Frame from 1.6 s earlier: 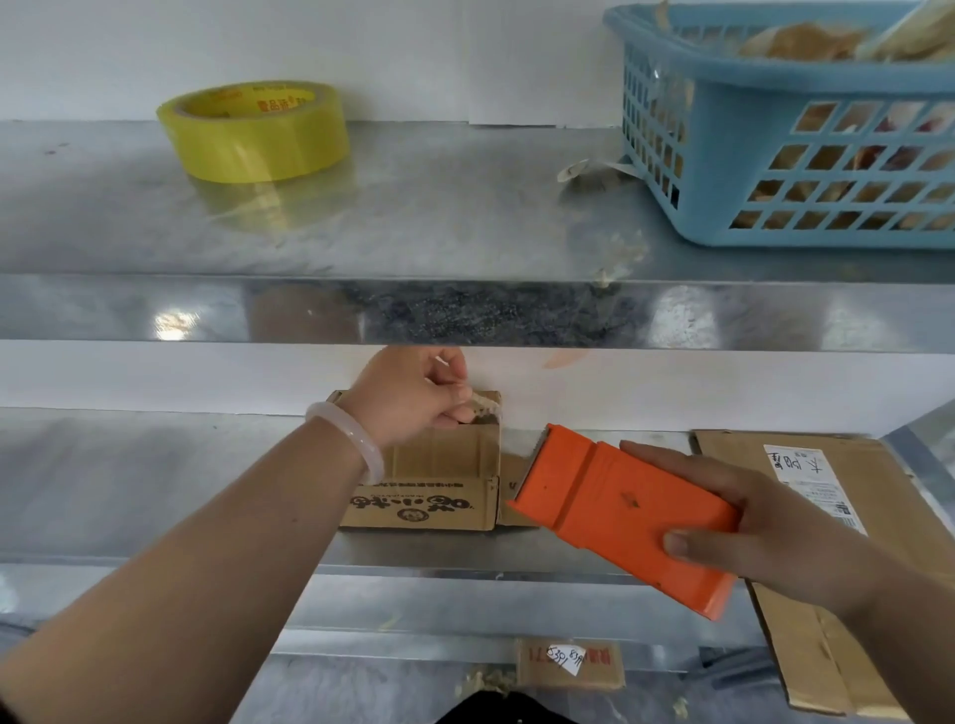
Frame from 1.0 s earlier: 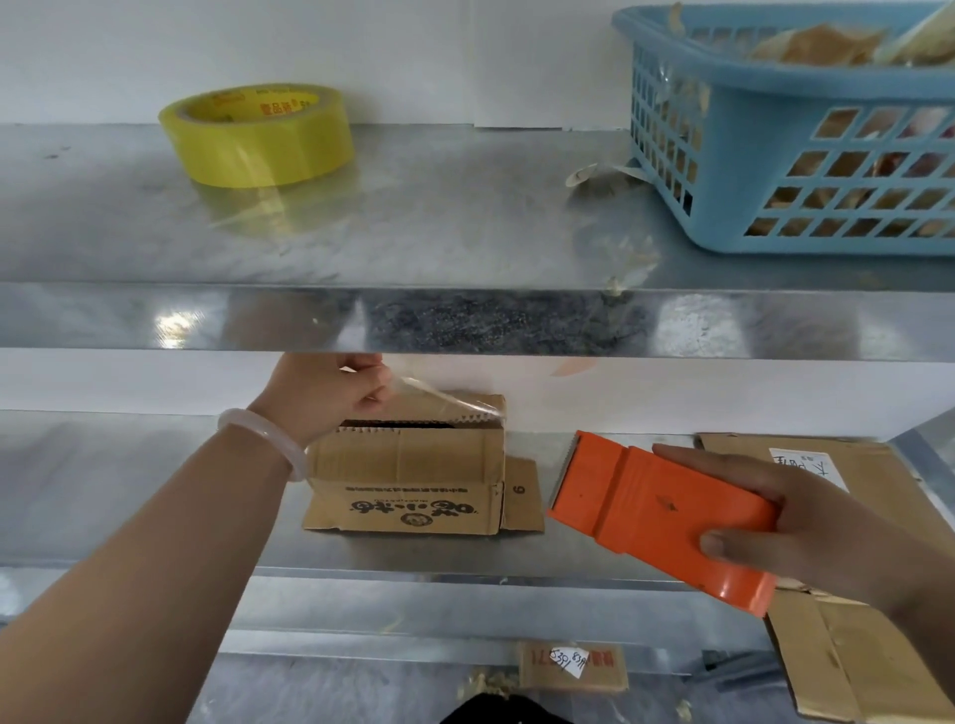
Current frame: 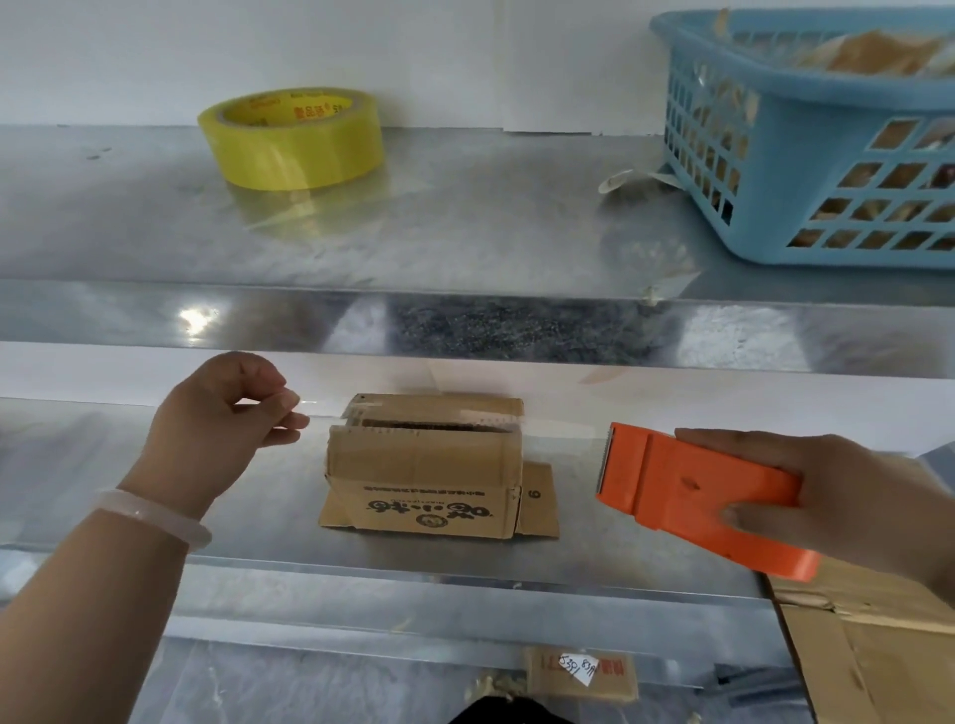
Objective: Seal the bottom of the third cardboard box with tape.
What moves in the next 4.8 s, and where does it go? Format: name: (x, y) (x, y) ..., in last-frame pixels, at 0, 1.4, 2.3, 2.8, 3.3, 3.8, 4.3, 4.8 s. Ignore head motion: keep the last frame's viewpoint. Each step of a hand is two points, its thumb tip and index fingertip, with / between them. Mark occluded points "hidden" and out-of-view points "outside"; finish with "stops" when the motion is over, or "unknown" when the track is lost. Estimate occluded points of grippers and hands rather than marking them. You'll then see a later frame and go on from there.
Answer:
orange tape dispenser with tape roll: (704, 497) (694, 473) (663, 511) stops
strip of clear tape: (448, 421) hidden (524, 514) (451, 454) (434, 474) (436, 450) (400, 425) (376, 421)
left hand: (284, 394)/(278, 388) (748, 658)/(801, 646) (477, 400)/(513, 390) (393, 361)/(398, 370) (312, 406)/(331, 379) (272, 403)/(290, 375) (252, 402)/(257, 379) (236, 392)/(242, 371)
right hand: (704, 507)/(675, 414) (680, 473)/(701, 446) (594, 501)/(571, 488) (488, 608)/(472, 572) (559, 506)/(542, 496) (602, 484)/(585, 447) (541, 420)/(541, 427) (505, 445)/(504, 449)

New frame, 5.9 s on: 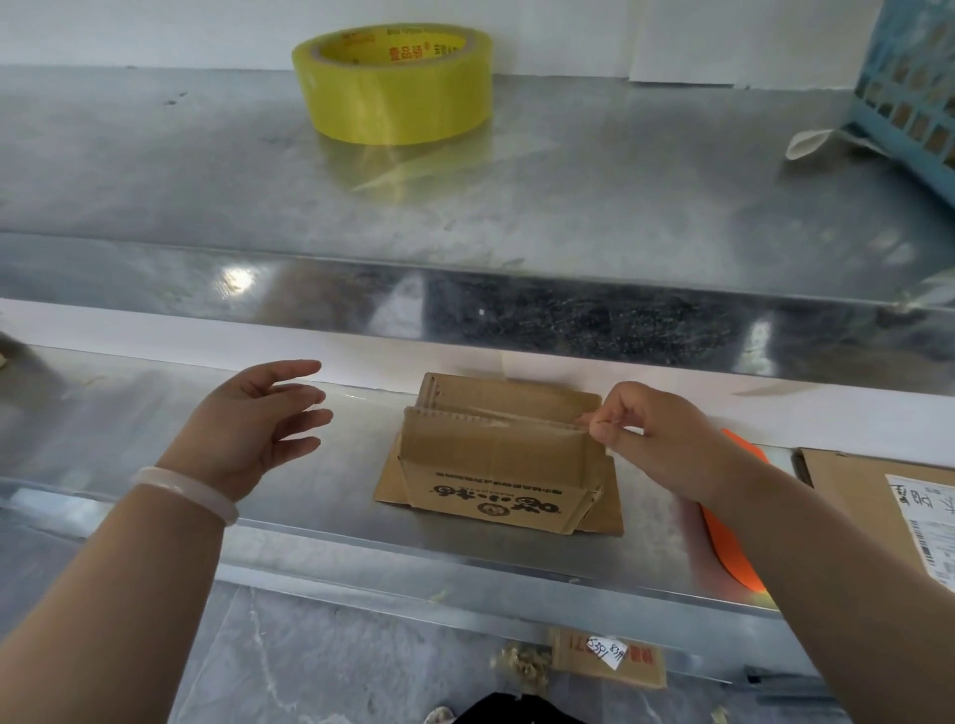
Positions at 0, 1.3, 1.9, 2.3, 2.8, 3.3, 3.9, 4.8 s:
strip of clear tape: (466, 415) (473, 409) (489, 411) (491, 409) (498, 410) (510, 410) (524, 416) (529, 423)
left hand: (314, 392)/(324, 364) (337, 385)/(344, 357) (373, 397)/(382, 377) (388, 405)/(395, 384) (408, 414)/(408, 385) (521, 440)/(501, 404) (519, 470)/(516, 376) (522, 471)/(514, 386)
right hand: (587, 424)/(597, 431) (604, 417)/(610, 422) (618, 412)/(614, 415) (619, 414)/(604, 412) (612, 413)/(609, 417) (610, 414)/(603, 421) (616, 417)/(608, 427) (587, 455)/(589, 463)

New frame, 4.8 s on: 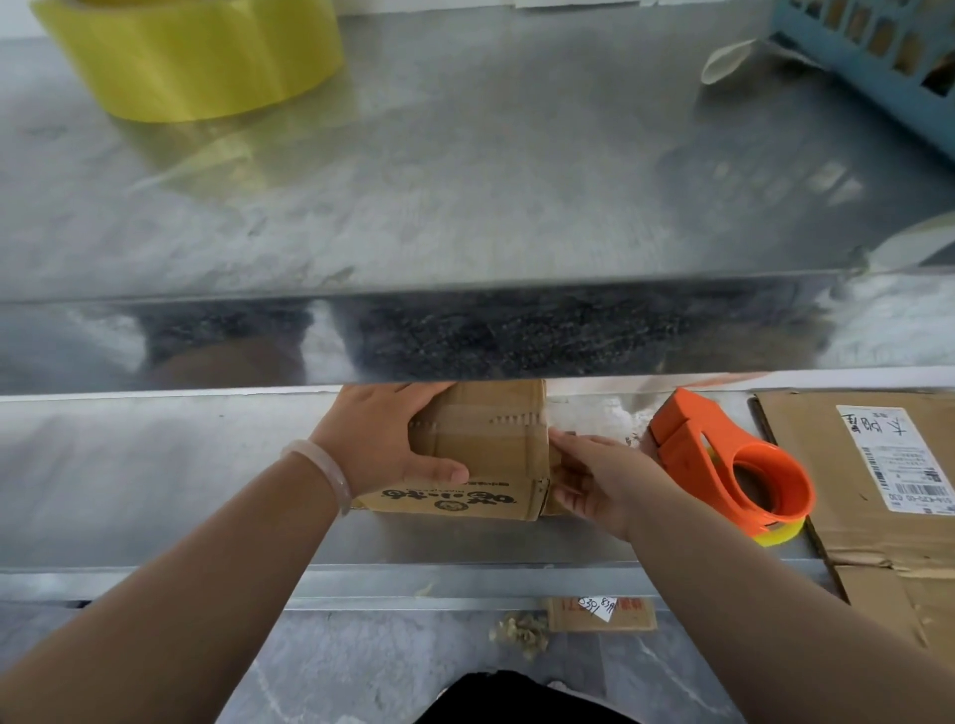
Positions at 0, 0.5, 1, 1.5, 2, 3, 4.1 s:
small brown cardboard box: (455, 445) (461, 444) (438, 449) (432, 453) (442, 452) stops
orange tape dispenser with tape roll: (731, 469) (731, 469) (731, 469) (731, 469) (731, 469) (748, 477) (794, 520)
strip of clear tape: (475, 418) (474, 418) (444, 423) (436, 424) (444, 419) stops
left hand: (472, 472)/(456, 377) (468, 458)/(453, 374) (430, 474)/(422, 422) (392, 455)/(338, 386) (382, 441)/(328, 378) (564, 488)/(574, 420) (752, 617)/(682, 438)
right hand: (543, 439)/(546, 445) (528, 414)/(522, 371) (472, 473)/(481, 422) (499, 450)/(542, 380) (551, 458)/(570, 409) (702, 490)/(720, 473) (788, 537)/(687, 485)

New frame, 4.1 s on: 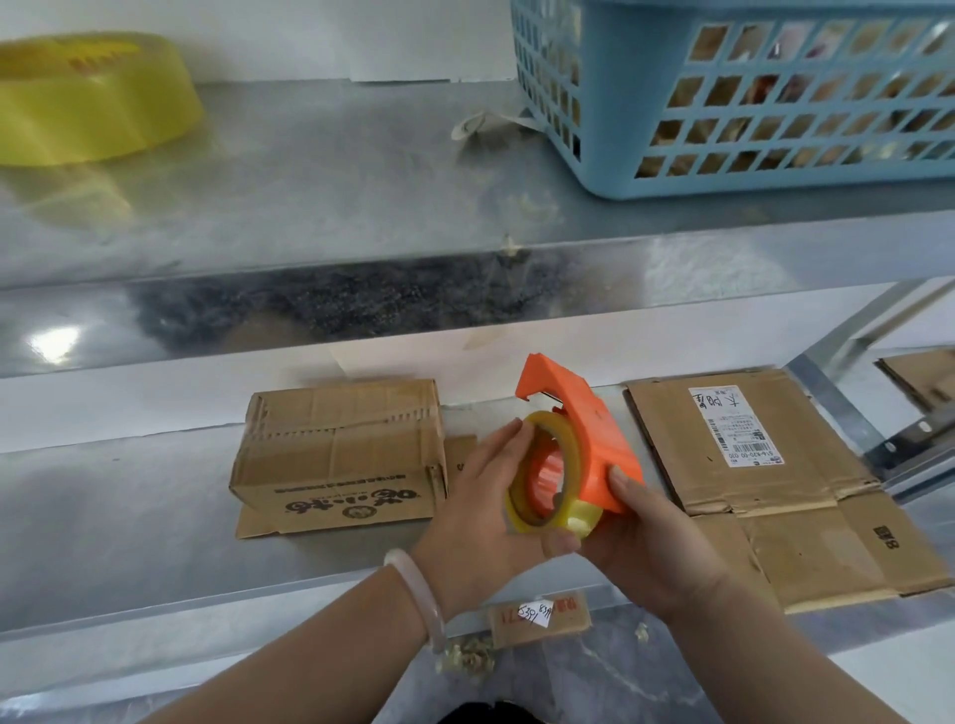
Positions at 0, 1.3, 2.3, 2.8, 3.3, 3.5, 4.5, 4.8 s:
orange tape dispenser with tape roll: (576, 445) (584, 488) (542, 505) (544, 533) (541, 526) (534, 529) (593, 538) (614, 532)
strip of clear tape: hidden hidden hidden hidden hidden hidden (407, 433) (390, 417)
left hand: (588, 543)/(538, 414) (511, 453)/(536, 478) (521, 499)/(542, 492) (499, 458)/(536, 443) (490, 433)/(491, 480) (468, 453)/(490, 456) (350, 395)/(367, 406) (285, 372)/(304, 386)
right hand: (601, 472)/(546, 453) (652, 474)/(591, 433) (584, 533)/(566, 483) (571, 598)/(555, 501) (571, 583)/(559, 477) (576, 570)/(571, 449) (636, 563)/(613, 476) (647, 555)/(628, 474)

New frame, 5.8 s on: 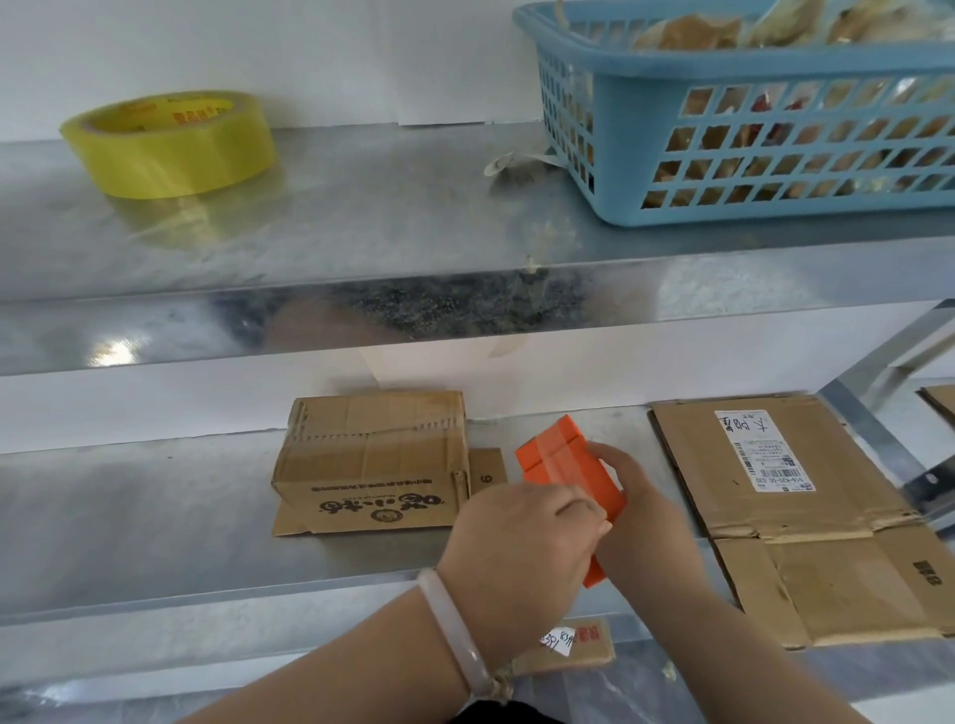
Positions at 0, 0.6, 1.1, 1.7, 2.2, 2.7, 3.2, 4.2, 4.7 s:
small brown cardboard box: (373, 460) (373, 460) (373, 460) (373, 460) (373, 460) (373, 460) (377, 453) (318, 495) (318, 495)
orange tape dispenser with tape roll: (571, 481) (630, 480) (616, 462) (600, 475) stops
strip of clear tape: (532, 457) (581, 491) (516, 424) (499, 436) (478, 429) (440, 440) (400, 449) (332, 512) (347, 514)
left hand: (601, 512)/(592, 518) (585, 433)/(598, 460) (462, 378)/(473, 385) (425, 388)/(436, 392) (404, 391)/(416, 393) (356, 455)/(378, 451) (320, 499)/(345, 486) (214, 509)/(236, 502) (239, 562)/(236, 554)
right hand: (583, 502)/(585, 443) (622, 481)/(643, 432) (604, 486)/(628, 433) (480, 509)/(467, 499) (450, 505)/(434, 510) (514, 406)/(514, 414) (464, 395)/(470, 408) (422, 463)/(419, 476) (432, 460)/(424, 453)

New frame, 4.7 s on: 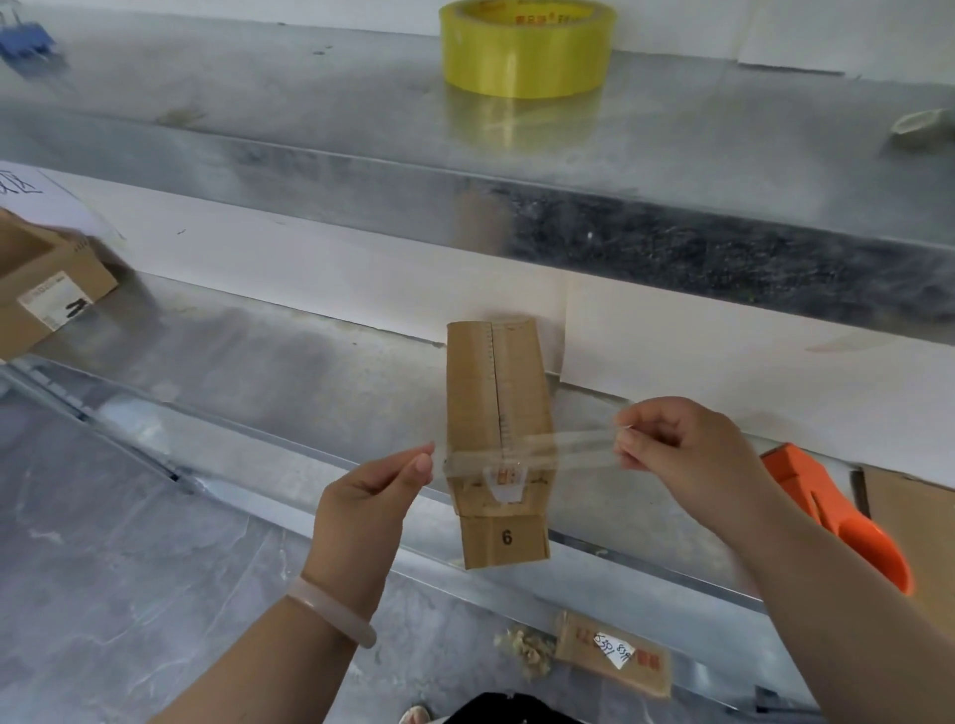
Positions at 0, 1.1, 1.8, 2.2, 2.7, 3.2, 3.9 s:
strip of clear tape: (530, 452) (502, 468) (504, 460) stops
left hand: (430, 455)/(435, 447) (447, 460)/(449, 472) (424, 438)/(427, 426) (501, 459)/(501, 446) (465, 467)/(470, 420) (465, 464)/(461, 424) (448, 463)/(461, 439)
right hand: (618, 433)/(615, 424) (556, 470)/(571, 453) (575, 432)/(572, 419) (529, 458)/(525, 441) (552, 462)/(544, 430) (551, 463)/(554, 426) (553, 484)/(548, 460)

